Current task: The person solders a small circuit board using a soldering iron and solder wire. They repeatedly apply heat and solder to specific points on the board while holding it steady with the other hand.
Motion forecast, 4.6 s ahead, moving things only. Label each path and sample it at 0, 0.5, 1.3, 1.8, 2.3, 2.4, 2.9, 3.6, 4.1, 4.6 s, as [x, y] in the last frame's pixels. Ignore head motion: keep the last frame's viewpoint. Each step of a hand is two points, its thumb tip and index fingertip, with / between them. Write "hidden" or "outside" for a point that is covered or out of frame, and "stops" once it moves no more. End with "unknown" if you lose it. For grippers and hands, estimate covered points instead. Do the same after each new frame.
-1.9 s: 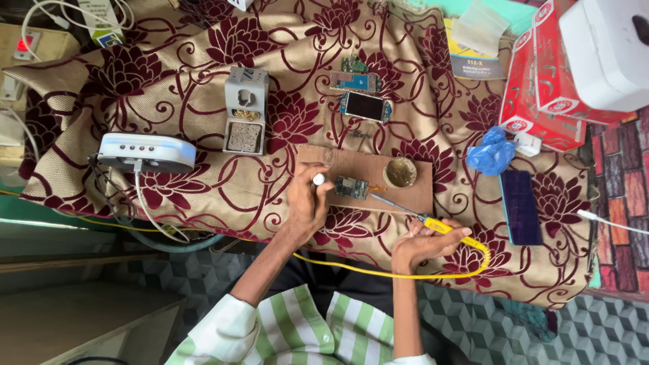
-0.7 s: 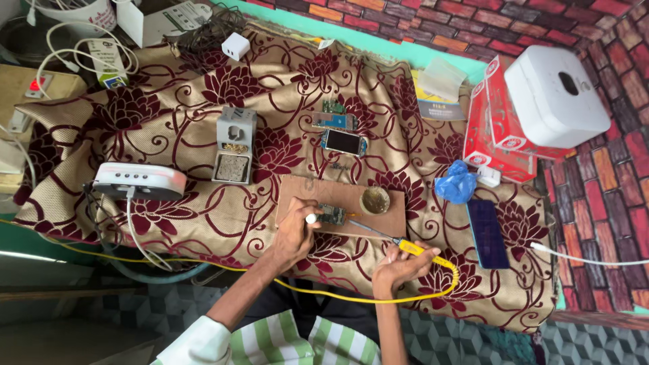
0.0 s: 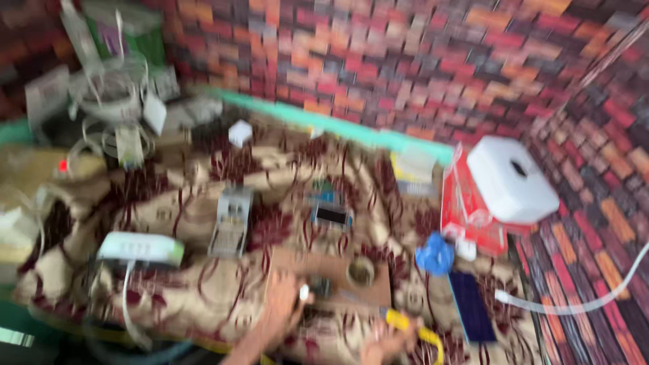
yellow soldering iron: [393, 318] [403, 305] [392, 305] [393, 306] [370, 280] [366, 277] [378, 277] [375, 280] [368, 293] [385, 295]
green screwdriver with white cap: [307, 292] [313, 293] [308, 283] [312, 287] [315, 287] [315, 287] [313, 284] [310, 277] [322, 285] [304, 275]
small circuit board with orange flex cable: [319, 287] [320, 284] [324, 282] [325, 280] [323, 279] [323, 278] [323, 278] [325, 279] [319, 269] [322, 273]
left hand: [311, 293]/[307, 283] [319, 299]/[313, 288] [317, 287]/[309, 280] [323, 293]/[312, 281] [325, 296]/[314, 282] [325, 298]/[314, 283] [324, 292]/[311, 281] [319, 282]/[310, 276] [326, 289]/[324, 275] [310, 275]/[309, 270]
right hand: [426, 315]/[405, 305] [433, 306]/[413, 306] [421, 303]/[401, 305] [422, 302]/[406, 307] [382, 268]/[376, 276] [362, 273]/[366, 277] [382, 270]/[388, 274] [375, 276]/[383, 277] [369, 291]/[373, 290] [395, 293]/[400, 295]

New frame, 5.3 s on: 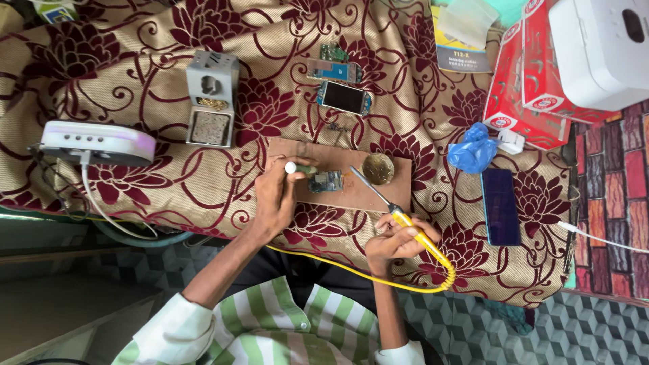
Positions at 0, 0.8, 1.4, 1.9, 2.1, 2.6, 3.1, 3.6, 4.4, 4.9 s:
yellow soldering iron: [401, 217] [391, 218] [404, 218] [402, 223] [400, 222] [399, 223] [400, 224] [416, 221] [404, 221] [403, 216]
green screwdriver with white cap: [299, 168] [291, 181] [263, 161] [272, 167] [280, 168] stops
left hand: [298, 167]/[305, 163] [288, 182]/[296, 179] [257, 159]/[261, 155] [259, 170]/[274, 157] [272, 168]/[286, 165] [274, 169]/[287, 164] [269, 172]/[284, 166] [272, 173]/[284, 170] [277, 169]/[289, 167] [275, 171]/[290, 167]
right hand: [414, 225]/[416, 219] [400, 227]/[402, 220] [419, 229]/[417, 220] [428, 231]/[421, 222] [427, 227]/[416, 224] [427, 226]/[414, 225] [429, 227]/[416, 225] [441, 235]/[432, 228] [399, 236]/[415, 229] [397, 232]/[415, 222]

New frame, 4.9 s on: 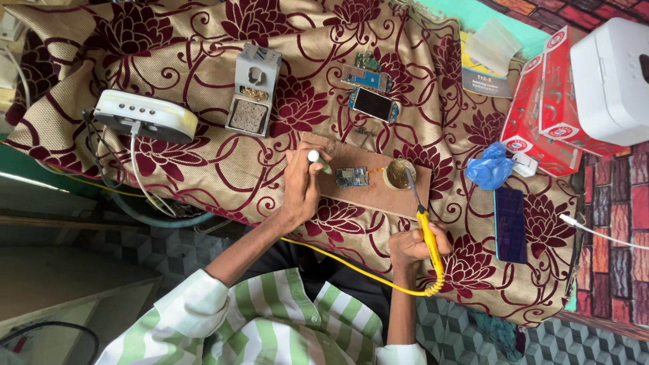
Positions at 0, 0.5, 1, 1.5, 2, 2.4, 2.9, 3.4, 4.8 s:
yellow soldering iron: [423, 219] [424, 220] [423, 219] [418, 214] [435, 223] [424, 214] [437, 212] [441, 199] [427, 238]
green screwdriver with white cap: [320, 161] [322, 162] [341, 176] [310, 155] [298, 153] [293, 164] [290, 154] [286, 156] [297, 153]
small circuit board with orange flex cable: [352, 176] [352, 176] [348, 180] [335, 184] stops
left hand: [316, 160]/[326, 159] [318, 161]/[328, 157] [334, 176]/[347, 173] [308, 152]/[319, 151] [296, 151]/[306, 146] [291, 149]/[300, 146] [293, 154]/[298, 145] [290, 154]/[293, 145] [298, 152]/[305, 150]
right hand: [417, 233]/[432, 226] [419, 233]/[432, 227] [419, 232]/[433, 225] [412, 226]/[429, 222] [441, 239]/[448, 232] [426, 220]/[434, 219] [456, 218]/[450, 218] [463, 196]/[454, 208] [462, 247]/[435, 242]

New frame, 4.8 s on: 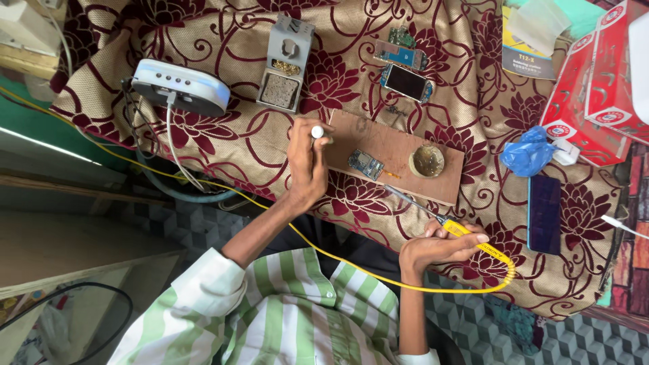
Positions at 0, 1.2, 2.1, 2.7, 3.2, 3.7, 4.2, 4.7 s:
yellow soldering iron: [452, 227] [457, 216] [454, 213] [448, 213] [447, 210] stops
green screwdriver with white cap: [321, 134] [351, 169] [359, 141] [362, 153] [361, 161] stops
small circuit board with orange flex cable: [366, 164] [372, 164] [383, 166] [377, 174] [380, 170] [378, 171] stops
left hand: [323, 133]/[329, 131] [349, 168]/[354, 166] [355, 138]/[363, 135] [364, 150]/[366, 146] [361, 159]/[364, 154] stops
right hand: [489, 237]/[460, 232] [486, 229]/[460, 217] [489, 224]/[463, 216] [482, 220]/[460, 214] [480, 215]/[459, 212] [477, 212]/[459, 215] stops

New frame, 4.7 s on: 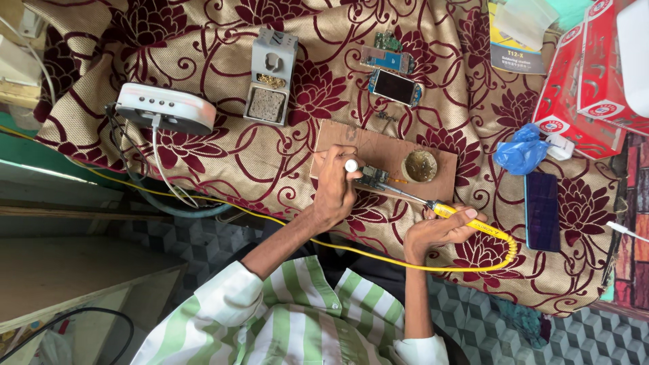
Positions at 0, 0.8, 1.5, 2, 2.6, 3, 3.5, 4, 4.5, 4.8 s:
yellow soldering iron: [443, 210] [432, 199] [417, 183] [418, 172] [425, 175] [419, 173] [421, 180] [457, 217] [453, 217] [452, 217]
right hand: [476, 212]/[461, 213] [456, 190]/[449, 195] [423, 181]/[427, 181] [417, 170]/[425, 168] [430, 168]/[438, 177] [422, 165]/[431, 178] [422, 172]/[433, 189] [486, 220]/[471, 220] [484, 220]/[463, 217] [483, 215]/[466, 217]

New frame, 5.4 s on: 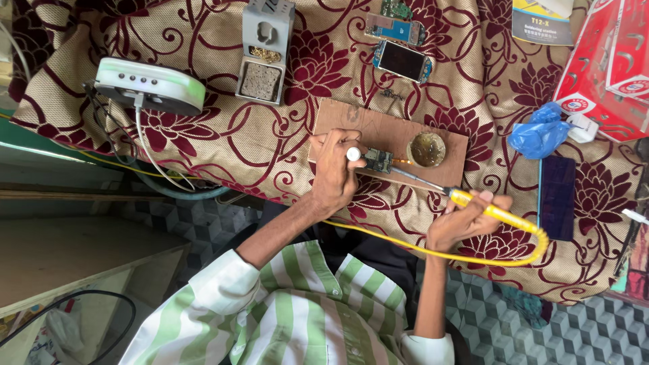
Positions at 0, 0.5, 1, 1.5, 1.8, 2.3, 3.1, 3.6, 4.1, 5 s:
yellow soldering iron: [459, 197] [428, 184] [446, 164] [437, 169] [465, 186] [469, 207] [464, 202] stops
right hand: [491, 193]/[481, 200] [421, 183]/[433, 179] [454, 146]/[455, 160] [440, 168]/[445, 163] [478, 176]/[476, 197] [487, 201]/[482, 205] [488, 198]/[493, 194] [497, 197]/[481, 204] [495, 204]/[487, 201] [497, 202]/[473, 200]

